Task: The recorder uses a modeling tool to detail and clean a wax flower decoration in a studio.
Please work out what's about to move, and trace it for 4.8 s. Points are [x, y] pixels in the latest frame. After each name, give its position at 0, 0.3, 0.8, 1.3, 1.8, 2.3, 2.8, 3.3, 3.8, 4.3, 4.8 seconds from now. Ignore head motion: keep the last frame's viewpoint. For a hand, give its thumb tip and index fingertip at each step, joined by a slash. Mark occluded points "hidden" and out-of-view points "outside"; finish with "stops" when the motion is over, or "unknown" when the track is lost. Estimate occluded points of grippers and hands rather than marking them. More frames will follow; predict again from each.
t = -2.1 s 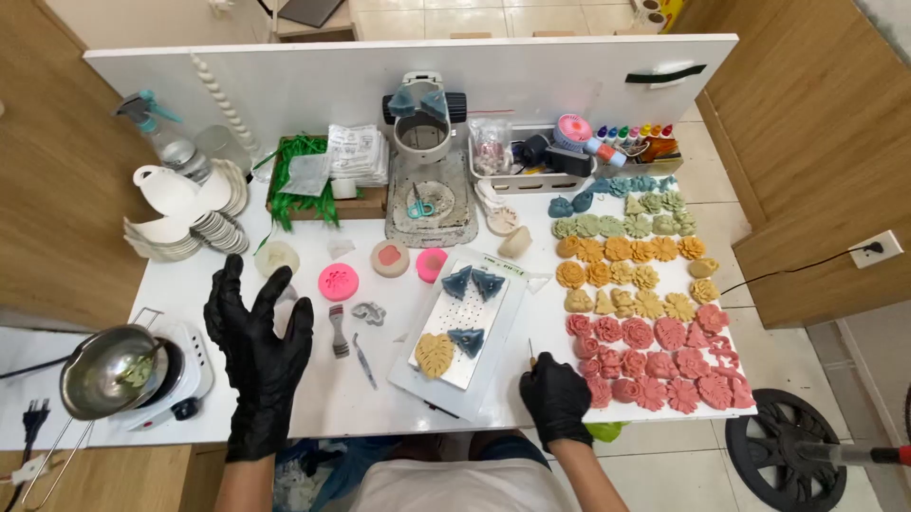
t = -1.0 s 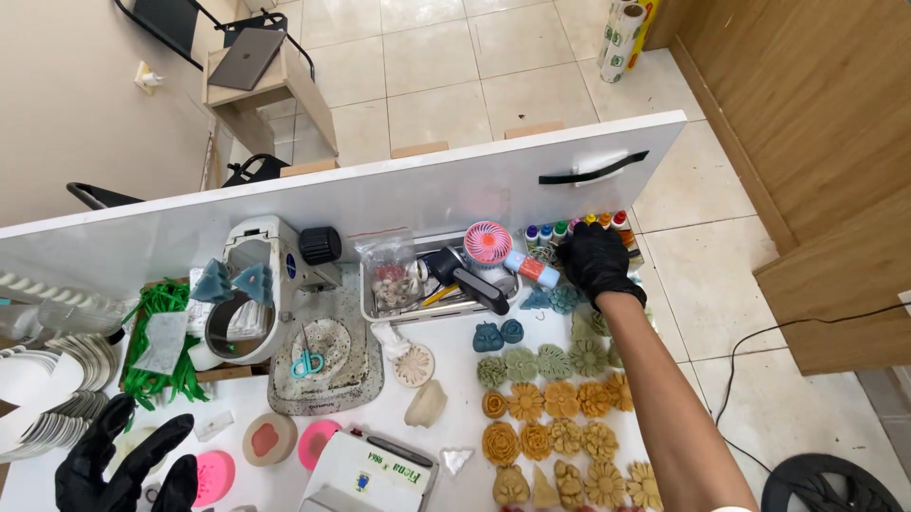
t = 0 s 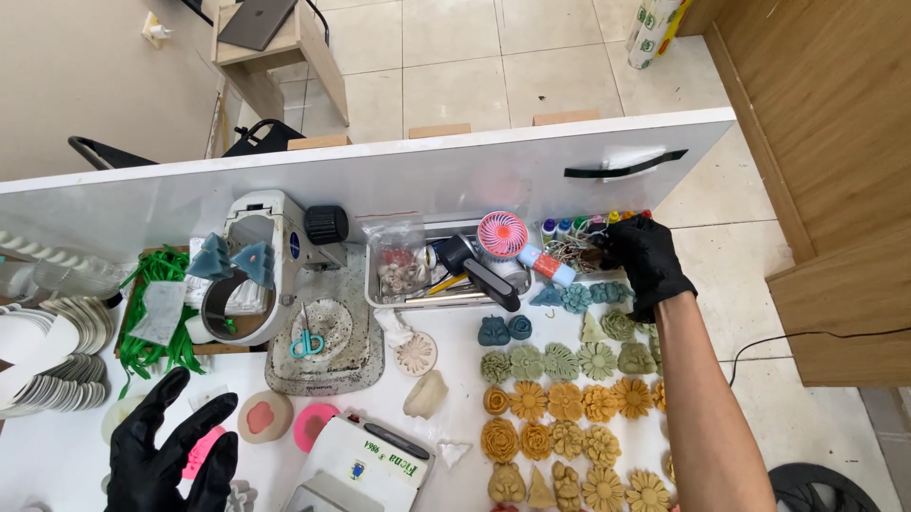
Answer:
left hand: [227, 445]/[221, 401] [224, 447]/[220, 404] [232, 444]/[228, 403] [237, 442]/[237, 405] [237, 440]/[234, 399] [246, 437]/[243, 398] [246, 441]/[241, 400] [237, 444]/[231, 399] [295, 418]/[292, 369] [328, 396]/[327, 353] [326, 410]/[324, 366]
right hand: [606, 231]/[607, 234] [620, 228]/[616, 221] [577, 257]/[567, 241] [581, 243]/[576, 236] [561, 261]/[560, 255] [584, 251]/[592, 246] [561, 262]/[565, 261] [575, 248]/[580, 239] [581, 240]/[588, 236] [601, 230]/[598, 227] [613, 229]/[609, 226]

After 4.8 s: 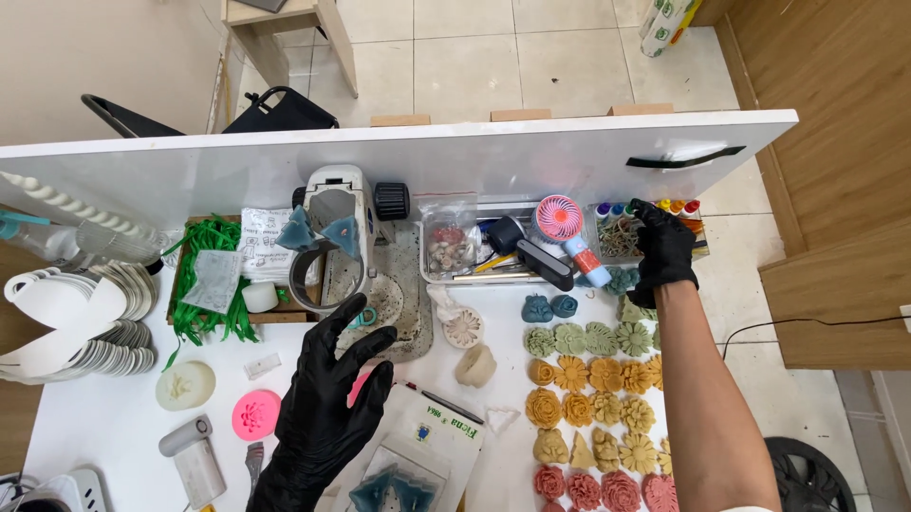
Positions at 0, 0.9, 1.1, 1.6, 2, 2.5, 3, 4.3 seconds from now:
left hand: [388, 372]/[389, 330] outside outside outside outside outside outside outside
right hand: [644, 209]/[639, 205] outside outside outside outside outside outside outside

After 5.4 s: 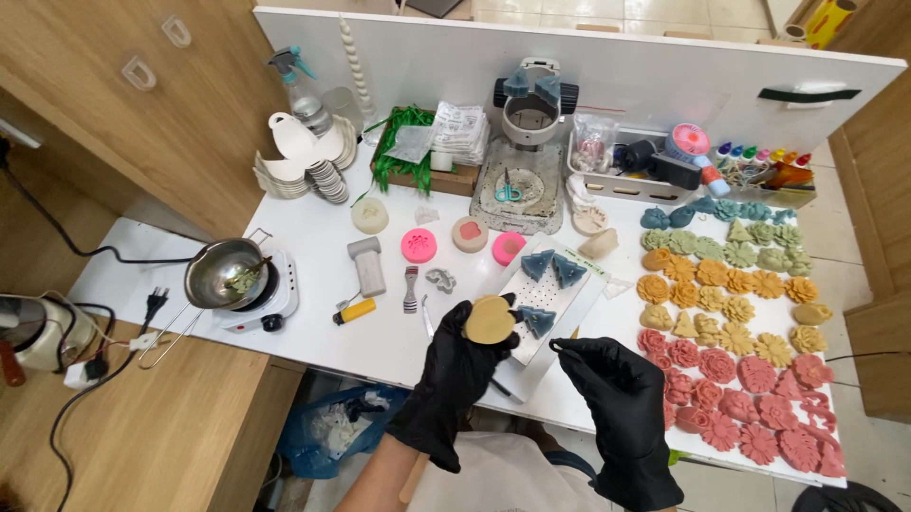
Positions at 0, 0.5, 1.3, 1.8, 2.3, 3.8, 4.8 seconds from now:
yellow wax leaf decoration: [490, 320] [498, 335] [409, 336] [450, 344] [469, 345] [507, 345] [516, 341]
wooden-handled needle tool: [554, 364] [554, 364] [554, 364] [599, 351] [647, 336] [580, 393] [568, 380]
candle wick with metal tab: [557, 347] [536, 346] hidden hidden hidden hidden hidden
left hand: [465, 306]/[498, 299] [469, 318]/[514, 313] [375, 318]/[444, 304] [421, 316]/[491, 323] [444, 320]/[499, 317] [492, 321]/[530, 323] [498, 315]/[535, 319]
right hand: [568, 361]/[564, 344] [543, 363]/[546, 342] [595, 354]/[596, 345] [554, 344]/[573, 334] [642, 378]/[648, 319] [549, 384]/[539, 356] [537, 372]/[535, 346]

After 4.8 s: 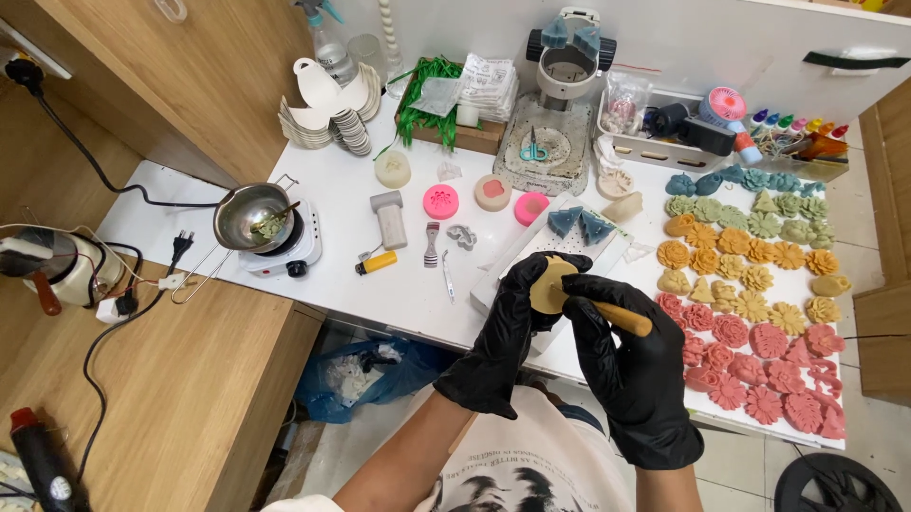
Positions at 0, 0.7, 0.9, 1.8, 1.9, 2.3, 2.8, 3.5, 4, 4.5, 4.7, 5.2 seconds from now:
yellow wax leaf decoration: [551, 286] [529, 273] [465, 247] [198, 274] [201, 264] [228, 236] [236, 243] [220, 230] [210, 231] [219, 240] [275, 237] [465, 230]
wooden-handled needle tool: [612, 313] [584, 264] [492, 218] [297, 243] [289, 227] [274, 236] [275, 219] [275, 221] [285, 225] [320, 236] [465, 202] [650, 360]
left hand: [536, 258]/[571, 265] [508, 249]/[538, 256] [438, 230]/[472, 231] [159, 272]/[201, 246] [167, 263]/[207, 241] [197, 240]/[236, 223] [201, 239]/[236, 230] [189, 233]/[216, 218] [175, 230]/[208, 218] [192, 235]/[230, 220] [244, 230]/[286, 218] [441, 213]/[482, 210]
right hand: [579, 306]/[578, 282] [548, 263]/[548, 246] [461, 227]/[467, 215] [291, 243]/[283, 229] [288, 238]/[281, 225] [285, 237]/[269, 231] [280, 223]/[273, 215] [275, 229]/[270, 215] [287, 227]/[284, 217] [321, 238]/[320, 230] [466, 215]/[476, 186] [639, 372]/[658, 370]

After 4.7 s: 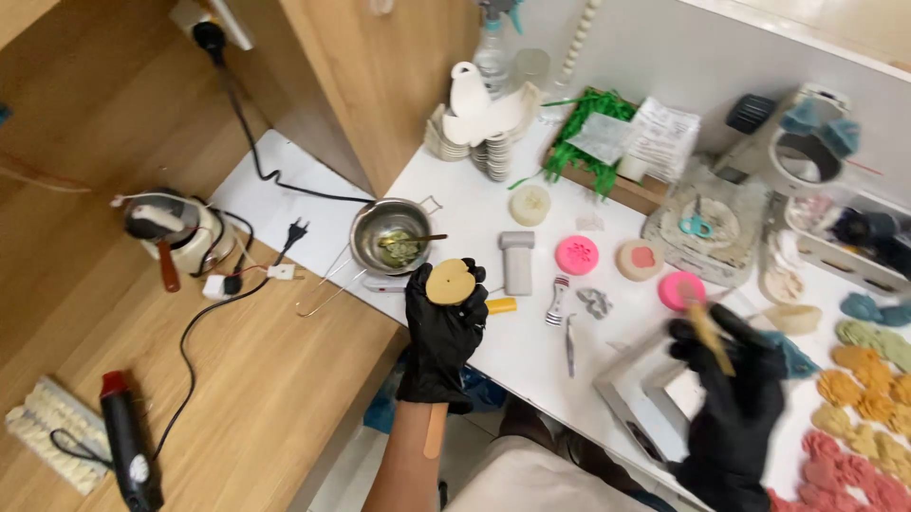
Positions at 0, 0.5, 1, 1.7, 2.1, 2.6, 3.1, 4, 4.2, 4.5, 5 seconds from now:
yellow wax leaf decoration: [450, 282] [690, 358] [787, 418] [764, 415] [816, 448] outside outside [856, 501] [869, 507] stops
wooden-handled needle tool: [705, 330] outside hidden hidden hidden hidden hidden hidden hidden hidden hidden
candle wick with metal tab: hidden hidden hidden [839, 471] [871, 493] [879, 500] [887, 506] [894, 503] [896, 503] hidden hidden
left hand: [422, 267]/[465, 263] [666, 329]/[720, 343] [757, 385]/[827, 410] [729, 380]/[784, 383] [788, 413]/[835, 412] outside outside outside outside outside outside
right hand: [704, 348]/[722, 313] outside outside [848, 498]/[849, 474] outside/[896, 496] outside/[868, 488] outside outside outside/[906, 508] outside/[894, 510] outside/[898, 509]

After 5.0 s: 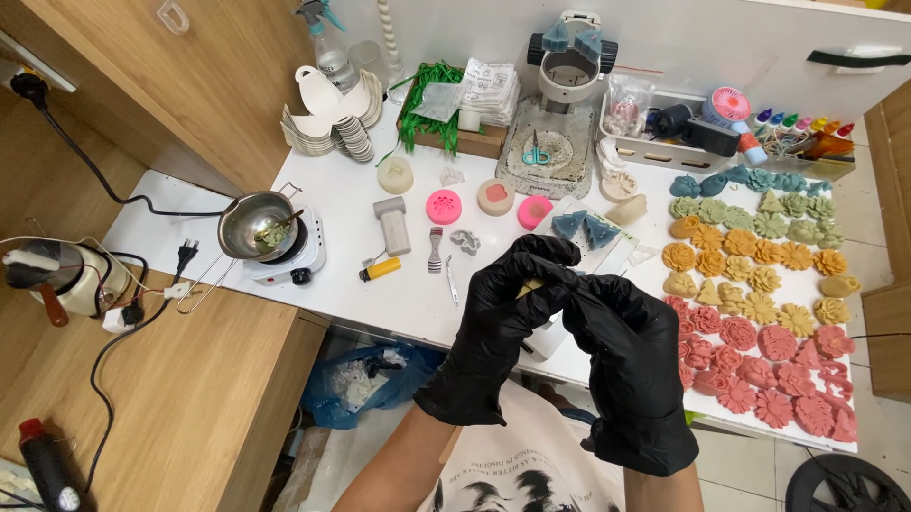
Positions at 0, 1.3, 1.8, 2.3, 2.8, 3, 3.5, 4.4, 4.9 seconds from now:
yellow wax leaf decoration: [530, 287] [535, 294] [532, 294] [530, 286] [523, 287] [524, 286] [542, 301] [549, 316] [550, 314]
wooden-handled needle tool: hidden hidden hidden [597, 301] [669, 304] [702, 306] [801, 310] [675, 307] [675, 311]
candle wick with metal tab: hidden hidden hidden [545, 285] [538, 290] [536, 295] [558, 321] [554, 345] [556, 337]
left hand: [568, 299]/[568, 284] [518, 259]/[570, 257] [524, 258]/[570, 251] [507, 257]/[556, 245] [501, 253]/[546, 238] [504, 250]/[548, 237] [532, 263]/[581, 257] [548, 277]/[588, 279] [547, 276]/[591, 278]
right hand: [585, 305]/[575, 289] [555, 322]/[563, 301] [553, 314]/[560, 295] [661, 298]/[681, 261] [598, 303]/[625, 301] [626, 301]/[644, 290] [791, 327]/[761, 306] [638, 303]/[629, 303] [640, 311]/[641, 303]

